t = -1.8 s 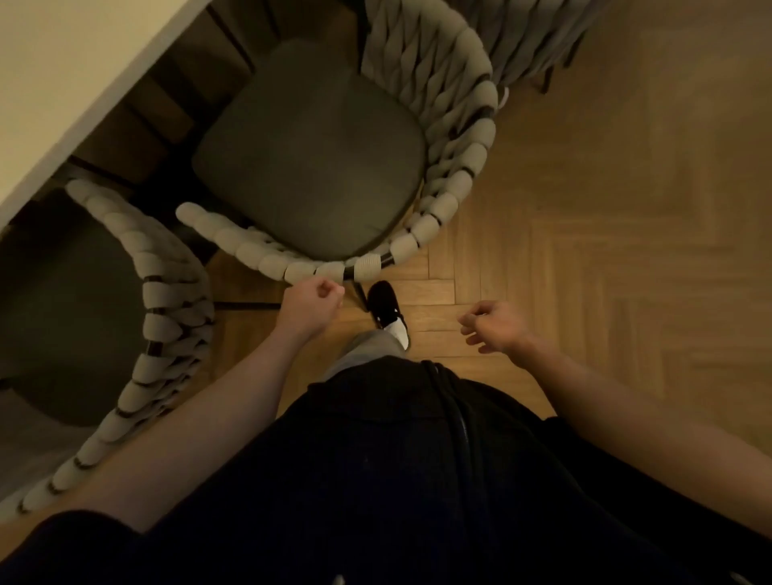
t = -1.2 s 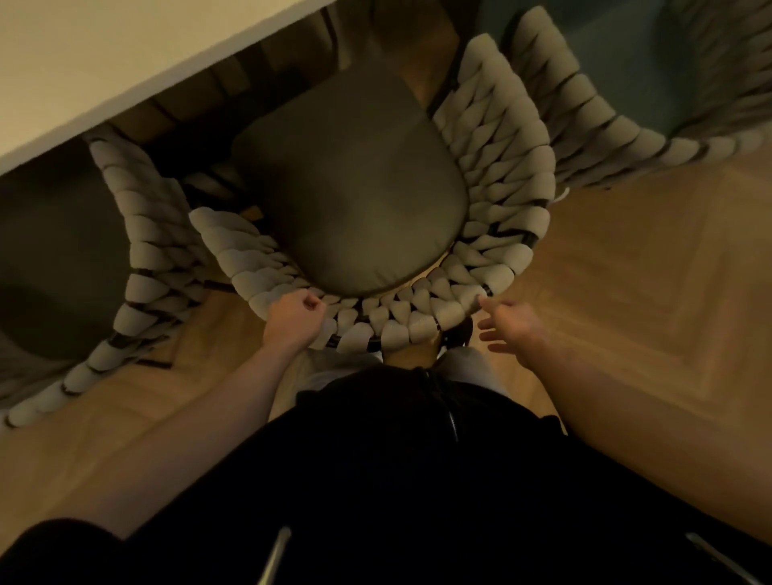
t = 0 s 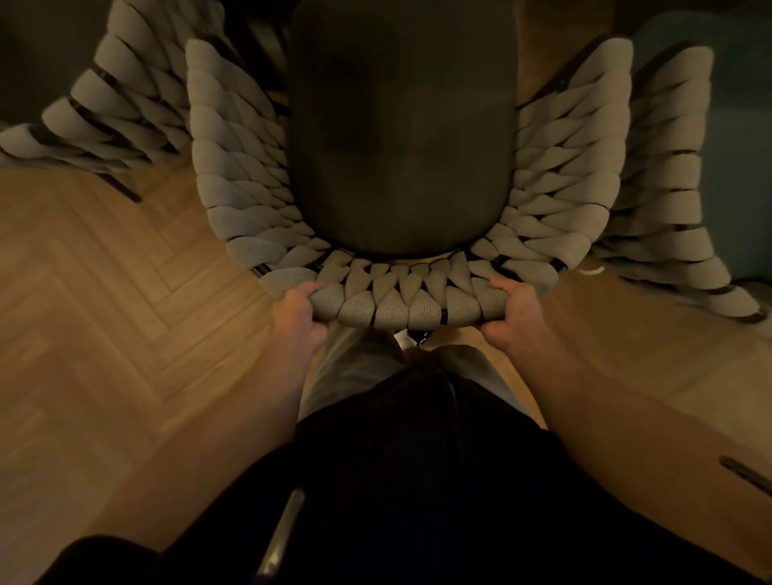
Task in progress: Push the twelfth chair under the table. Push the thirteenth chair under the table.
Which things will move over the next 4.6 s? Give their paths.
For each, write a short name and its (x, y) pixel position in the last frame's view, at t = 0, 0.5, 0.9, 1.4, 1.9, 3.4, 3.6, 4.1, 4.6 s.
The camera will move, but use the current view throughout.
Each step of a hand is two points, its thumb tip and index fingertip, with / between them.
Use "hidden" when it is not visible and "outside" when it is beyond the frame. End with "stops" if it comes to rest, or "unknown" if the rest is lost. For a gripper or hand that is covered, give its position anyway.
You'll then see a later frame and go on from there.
woven chair with olive-grey seat: (407, 163) (406, 139) (409, 100) (407, 62) (407, 64) (377, 62) stops
left hand: (327, 286)/(320, 285) (313, 263)/(304, 257) (321, 210)/(311, 210) (320, 155)/(310, 158) (309, 151)/(308, 157) (461, 247)/(456, 255) (517, 276)/(510, 282) (646, 303)/(639, 306) (697, 292)/(686, 296)
right hand: (480, 282)/(478, 278) (483, 262)/(485, 255) (483, 211)/(488, 213) (483, 148)/(487, 152) (498, 156)/(492, 158) (578, 326)/(568, 327) (620, 382)/(604, 380) (718, 431)/(709, 434) outside

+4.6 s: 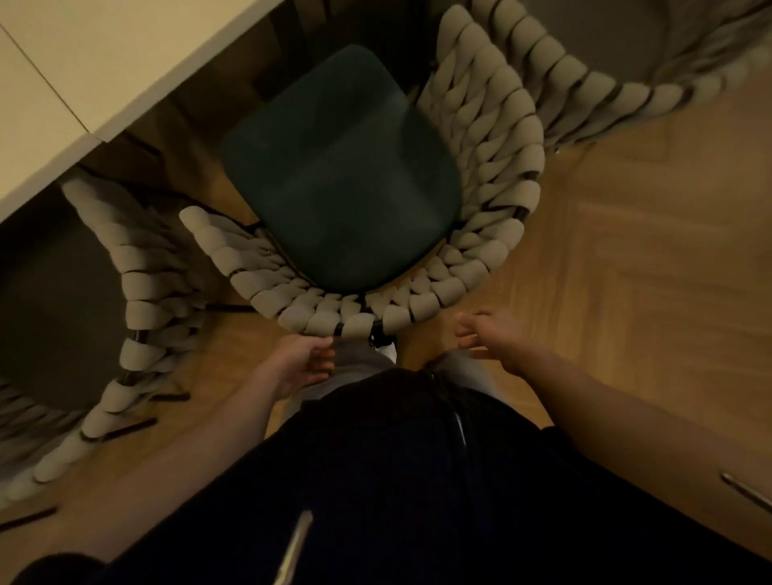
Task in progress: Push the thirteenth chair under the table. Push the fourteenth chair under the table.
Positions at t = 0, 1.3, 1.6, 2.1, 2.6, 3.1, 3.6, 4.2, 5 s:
woven chair with teal seat: (368, 187) (367, 195) (365, 191) (344, 165) (324, 141) (313, 130) (314, 130) (313, 123) (327, 115)
left hand: (332, 343)/(333, 348) (388, 305)/(379, 312) (381, 299)/(366, 308) (359, 268)/(343, 277) (332, 234)/(319, 245) (307, 215)/(302, 235) (361, 215)/(343, 202) (357, 207)/(350, 207) (536, 215)/(537, 219)
right hand: (457, 315)/(458, 321) (486, 224)/(481, 233) (485, 223)/(481, 221) (459, 185)/(458, 183) (430, 156)/(431, 156) (411, 126)/(418, 142) (411, 169)/(393, 157) (432, 159)/(417, 148) (659, 250)/(644, 251)

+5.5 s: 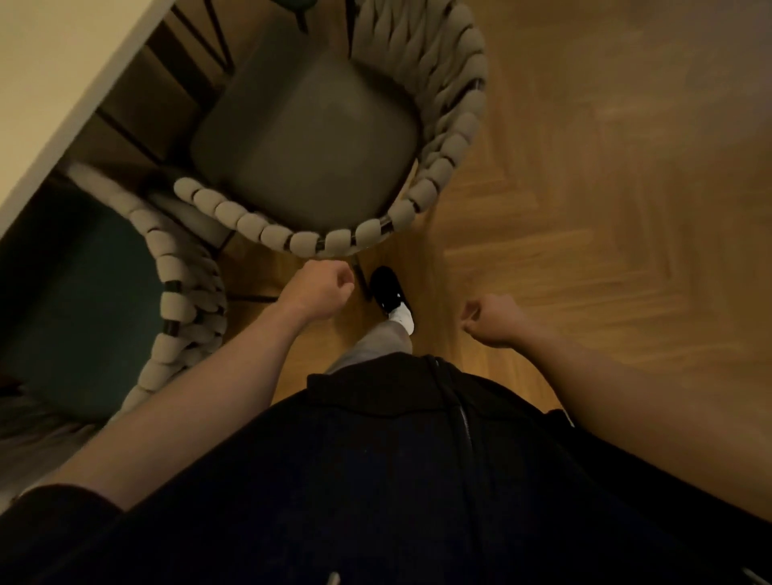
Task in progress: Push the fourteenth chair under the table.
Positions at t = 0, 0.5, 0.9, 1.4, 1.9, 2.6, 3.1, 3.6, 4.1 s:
woven chair with grey seat: (338, 139) (338, 139) (338, 139) (333, 152) (335, 159) (311, 144) (271, 131) stops
left hand: (352, 279)/(355, 279) (348, 198)/(349, 204) (354, 203)/(356, 215) (387, 218)/(403, 231) (389, 212)/(385, 227) (361, 183)/(352, 188) (303, 168)/(298, 184) (278, 158)/(270, 195) (328, 149)/(315, 126)
right hand: (462, 321)/(462, 318) (461, 186)/(461, 193) (470, 109)/(489, 135) (455, 92)/(462, 112) (454, 117)/(451, 126) (425, 86)/(422, 91) (372, 72)/(370, 79) (361, 45)/(383, 61) (364, 83)/(356, 82)

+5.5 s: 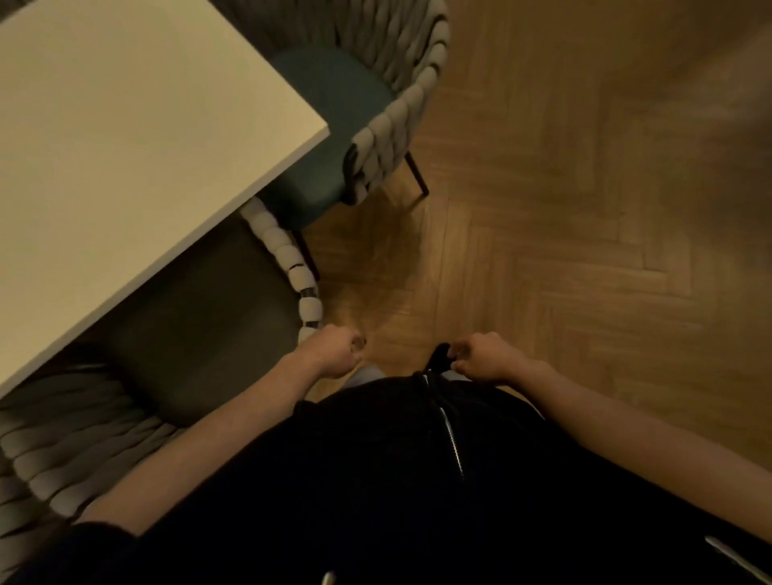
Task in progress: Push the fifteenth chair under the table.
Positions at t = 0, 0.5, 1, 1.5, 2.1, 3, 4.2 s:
woven chair with teal seat: (338, 109) (338, 109) (338, 109) (338, 109) (338, 109) (320, 90) (314, 69)
left hand: (360, 353)/(361, 348) (418, 254)/(416, 255) (443, 116)/(441, 122) (450, 18)/(449, 19) outside (425, 13)/(432, 21) (425, 13)/(430, 50)
right hand: (454, 366)/(450, 359) (527, 269)/(520, 270) (543, 116)/(535, 122) (552, 13)/(545, 22) outside outside outside

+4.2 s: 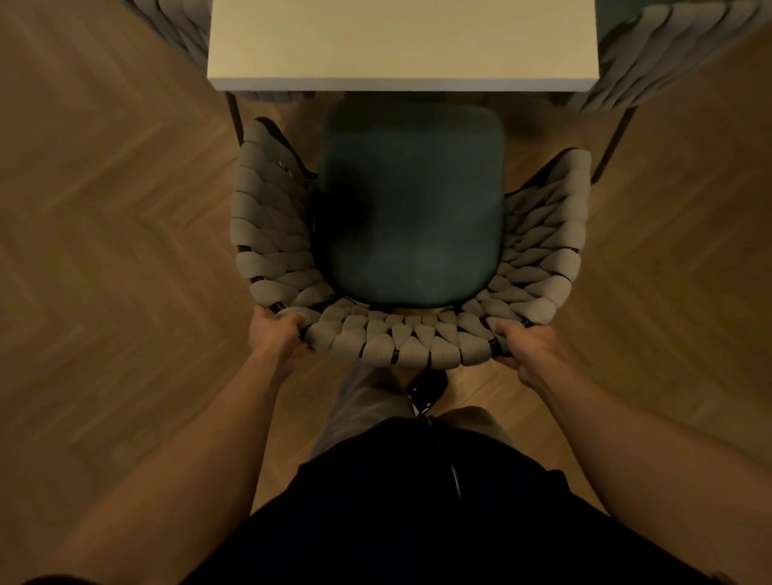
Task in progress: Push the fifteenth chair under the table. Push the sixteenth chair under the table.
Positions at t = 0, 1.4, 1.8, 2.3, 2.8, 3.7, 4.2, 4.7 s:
woven chair with teal seat: (410, 229) (409, 196) (409, 197) (411, 198) (603, 53) stops
left hand: (302, 324)/(271, 301) (374, 314)/(375, 293) (378, 310)/(369, 303) (388, 313)/(379, 305) (384, 291)/(382, 297) (634, 304)/(621, 304) (703, 231)/(686, 233) outside
right hand: (494, 327)/(504, 323) (461, 312)/(463, 292) (469, 308)/(462, 286) (476, 311)/(473, 288) (496, 307)/(489, 301) (727, 341)/(721, 344) outside outside

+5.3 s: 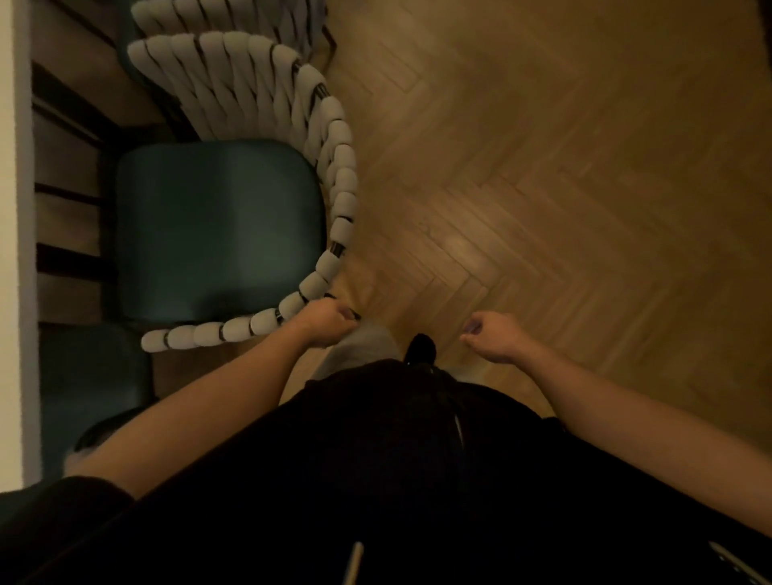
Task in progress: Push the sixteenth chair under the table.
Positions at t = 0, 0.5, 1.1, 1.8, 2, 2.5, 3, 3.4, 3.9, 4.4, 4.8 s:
woven chair with teal seat: (235, 211) (235, 211) (235, 211) (234, 204) (239, 209) (231, 199) (191, 180) (168, 187) (146, 184) (142, 174) (137, 166)
left hand: (353, 323)/(351, 329) (324, 237)/(320, 248) (303, 248)/(305, 253) (325, 237)/(342, 247) (321, 237)/(332, 252) (319, 230)/(316, 245) (284, 216)/(280, 229) (261, 228)/(258, 238) (239, 228)/(232, 230) (237, 231)/(230, 229) (232, 224)/(237, 224)
right hand: (460, 336)/(466, 335) (416, 216)/(419, 216) (334, 138)/(361, 141) (312, 122)/(323, 128) (316, 126)/(322, 137) (308, 118)/(304, 124) (269, 100)/(268, 102) (244, 116)/(242, 117) (233, 122)/(233, 127) (232, 124)/(230, 128) (225, 110)/(236, 113)

